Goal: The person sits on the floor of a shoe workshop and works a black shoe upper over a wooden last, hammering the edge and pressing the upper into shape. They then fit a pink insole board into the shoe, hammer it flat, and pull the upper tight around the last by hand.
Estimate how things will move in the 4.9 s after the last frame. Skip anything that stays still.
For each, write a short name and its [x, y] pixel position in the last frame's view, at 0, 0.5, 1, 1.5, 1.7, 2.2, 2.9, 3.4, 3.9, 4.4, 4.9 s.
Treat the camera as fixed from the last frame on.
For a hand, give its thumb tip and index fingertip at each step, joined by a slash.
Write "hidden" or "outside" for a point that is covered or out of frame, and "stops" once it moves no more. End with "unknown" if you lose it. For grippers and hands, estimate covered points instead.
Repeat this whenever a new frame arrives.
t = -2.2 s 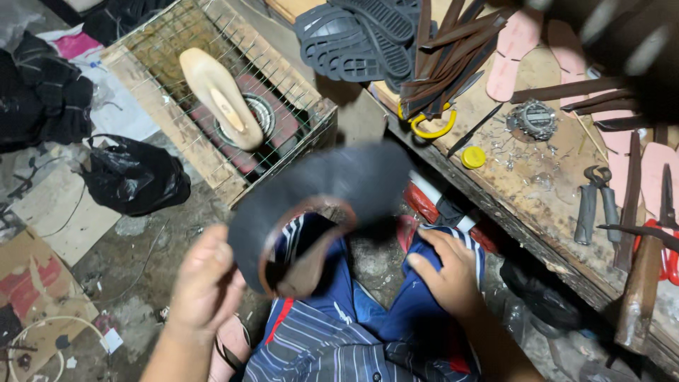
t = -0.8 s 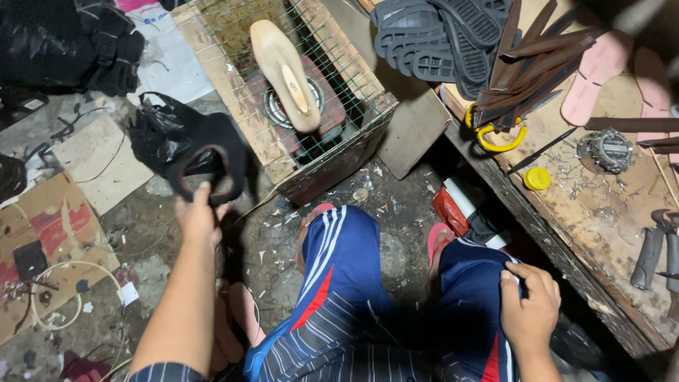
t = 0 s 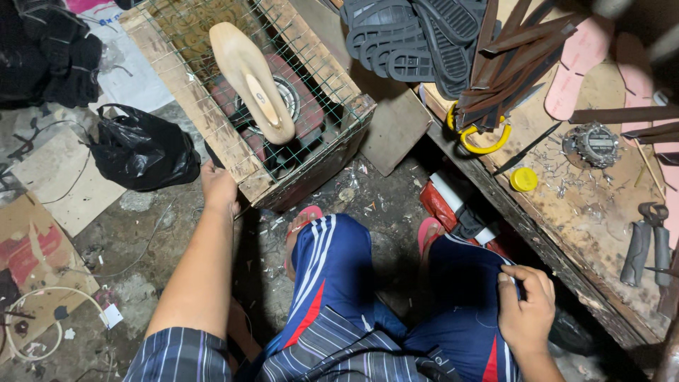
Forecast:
black shoe upper: [215, 157] [215, 157] [215, 158] [215, 158] [230, 165] [272, 184] [347, 218] [526, 299] [578, 320] [573, 357] [429, 283]
wooden shoe last: [251, 83] [251, 83] [251, 83] [251, 83] [251, 83] [251, 83] [251, 83] [246, 70] [302, 107] [410, 287] [388, 281]
left hand: [234, 148]/[218, 140] [236, 137]/[216, 139] [241, 145]/[221, 143] [231, 157]/[214, 153] [237, 145]/[224, 137] [234, 138]/[217, 133] [298, 286]/[285, 234] [291, 96]/[237, 79] [282, 157]/[276, 124] [372, 281]/[385, 243] [350, 285]/[347, 240]
right hand: [503, 277]/[505, 270] [503, 277]/[505, 271] [502, 276]/[504, 271] [502, 275]/[504, 269] [503, 276]/[506, 270] [501, 274]/[504, 269] [386, 272]/[399, 224] [535, 324]/[535, 298] [596, 340]/[616, 309] outside/[610, 337] [504, 301]/[495, 285]

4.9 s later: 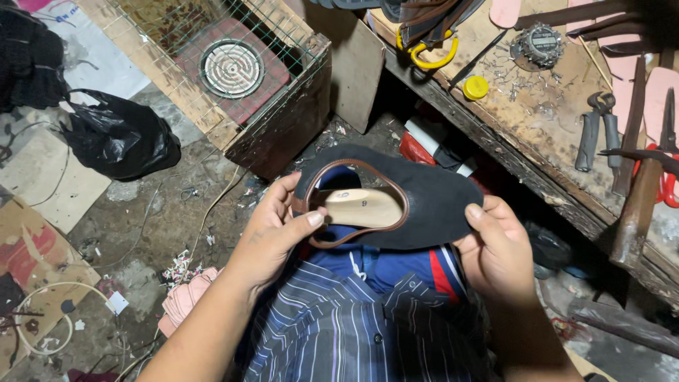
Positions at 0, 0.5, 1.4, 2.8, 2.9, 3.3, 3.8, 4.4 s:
black shoe upper: [398, 204] [394, 214] [398, 207] [397, 210] [398, 208] [441, 204] [398, 196] [386, 205]
wooden shoe last: [359, 207] [367, 201] [376, 191] [376, 195] [378, 193] [415, 215] [391, 238] [379, 248]
left hand: [320, 213]/[316, 177] [308, 192]/[307, 196] [313, 176]/[322, 170] [314, 184]/[322, 181] [315, 184]/[322, 182] [340, 230]/[351, 209] [417, 160]/[411, 152] [400, 161]/[392, 160]
right hand: [470, 210]/[462, 198] [456, 196]/[456, 199] [461, 196]/[460, 196] [461, 202]/[463, 204] [463, 202]/[463, 203] [504, 163]/[499, 161] [418, 115]/[418, 112] [405, 135]/[402, 136]

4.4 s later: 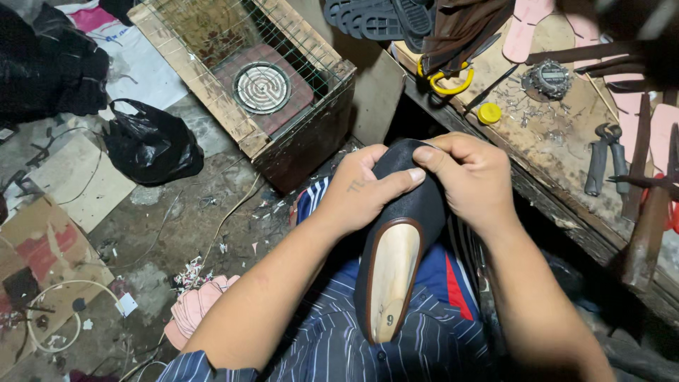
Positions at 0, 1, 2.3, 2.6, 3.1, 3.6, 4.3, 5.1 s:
black shoe upper: [403, 218] [404, 184] [354, 165] [339, 163] [367, 182] [423, 235] [372, 247] [382, 170]
wooden shoe last: [396, 258] [395, 211] [346, 171] [332, 170] [361, 184] [376, 212] [383, 227] [370, 188]
grey-handled pincers: [606, 157] [606, 157] [609, 143] [613, 143] outside [466, 264] [502, 300] [395, 205]
left hand: [419, 177]/[411, 176] [402, 231]/[376, 184] [343, 129]/[348, 116] [320, 126]/[324, 111] [367, 169]/[365, 135] [427, 240]/[440, 209] [444, 293]/[469, 254] [372, 182]/[378, 151]
right hand: [424, 154]/[421, 155] [414, 206]/[409, 193] [574, 148]/[599, 146] [602, 142]/[613, 149] [655, 154]/[662, 139] [462, 301]/[443, 274] [481, 325]/[464, 306] [382, 210]/[401, 200]

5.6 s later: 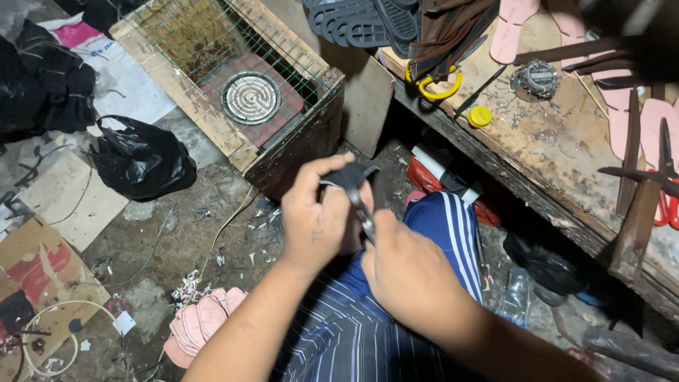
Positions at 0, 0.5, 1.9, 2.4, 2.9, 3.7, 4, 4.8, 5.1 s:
black shoe upper: [348, 178] [341, 203] [419, 274] [419, 278] [413, 277] [432, 254] [425, 219] [399, 248] [398, 254]
wooden shoe last: [345, 202] [352, 217] [403, 269] [400, 273] [398, 272] [422, 241] [418, 226] [374, 222] [370, 229]
grey-handled pincers: [365, 221] [361, 248] [548, 167] [548, 167] [548, 167] [548, 167] [551, 152] [487, 292] [477, 291]
wooden-handled hammer: [639, 221] [639, 221] [618, 242] [514, 260] [490, 266] [666, 230] stops
left hand: [336, 182]/[343, 159] [344, 208]/[346, 188] [439, 235]/[442, 225] [432, 239]/[435, 241] [429, 240]/[433, 240] [421, 245]/[425, 223] [420, 241]/[426, 201] [435, 272]/[451, 232] [431, 280]/[456, 241]
right hand: [366, 244]/[380, 226] [363, 266]/[374, 244] [561, 267]/[580, 256] [501, 291]/[509, 275] [490, 287]/[496, 282] [569, 208]/[591, 196] [536, 162]/[557, 141] [477, 311]/[468, 289] [472, 314]/[477, 285]

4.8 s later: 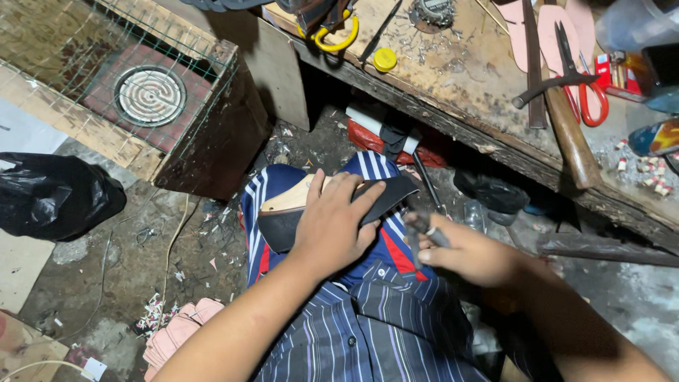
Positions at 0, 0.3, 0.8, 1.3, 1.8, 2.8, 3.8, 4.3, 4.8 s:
black shoe upper: [334, 214] [336, 221] [330, 199] [339, 182] [337, 189] [353, 183] [346, 173] [333, 168] [335, 197]
wooden shoe last: [302, 195] [301, 203] [295, 187] [289, 183] [290, 184] [290, 183] [342, 182] [340, 186] [350, 161]
grey-handled pincers: [426, 233] [421, 235] [401, 195] [392, 187] [386, 203] [379, 207] [376, 200] [428, 175] [392, 238]
left hand: [375, 229]/[380, 185] [374, 237]/[387, 193] [369, 199]/[368, 162] [356, 188]/[365, 151] [357, 195]/[360, 157] [359, 203]/[366, 161] [356, 196]/[352, 162] [350, 190]/[340, 143] [353, 218]/[347, 182]
right hand: [424, 253]/[414, 235] [423, 257]/[425, 228] [396, 217]/[404, 199] [399, 213]/[398, 175] [387, 222]/[393, 200] [386, 222]/[395, 213] [378, 216]/[386, 203] [393, 185]/[404, 164] [400, 259]/[377, 242]

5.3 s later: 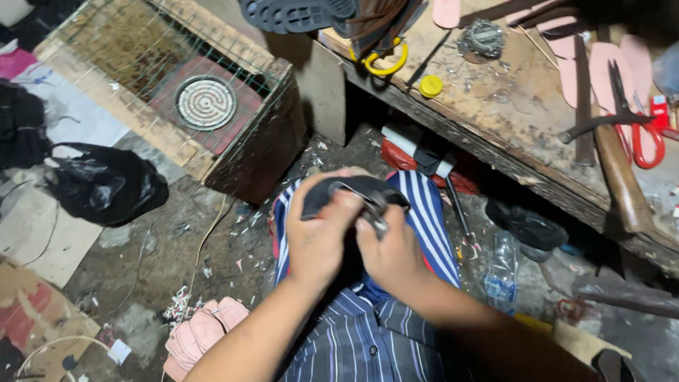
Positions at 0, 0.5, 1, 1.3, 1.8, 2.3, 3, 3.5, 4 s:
black shoe upper: [352, 193] [343, 192] [349, 198] [360, 200] [353, 199] [350, 194] [336, 199] [312, 182] [377, 216]
wooden shoe last: [350, 196] [337, 177] [341, 179] [347, 180] [350, 183] [351, 191] [344, 210] [315, 207] [342, 204]
grey-handled pincers: [375, 220] [330, 227] [367, 247] [362, 246] [349, 241] [343, 239] [363, 239] [376, 228] [451, 225]
left hand: [352, 201]/[341, 177] [311, 232]/[313, 198] [317, 237]/[328, 202] [324, 247]/[336, 213] [321, 236]/[323, 201] [326, 222]/[326, 198] [302, 233]/[297, 198] [322, 211]/[308, 164] [408, 225]/[418, 180]
right hand: [362, 226]/[375, 211] [333, 247]/[334, 232] [372, 270]/[357, 230] [371, 267]/[364, 232] [355, 262]/[366, 248] [357, 262]/[362, 247] [362, 255]/[367, 237] [372, 250]/[359, 230] [447, 242]/[451, 209]

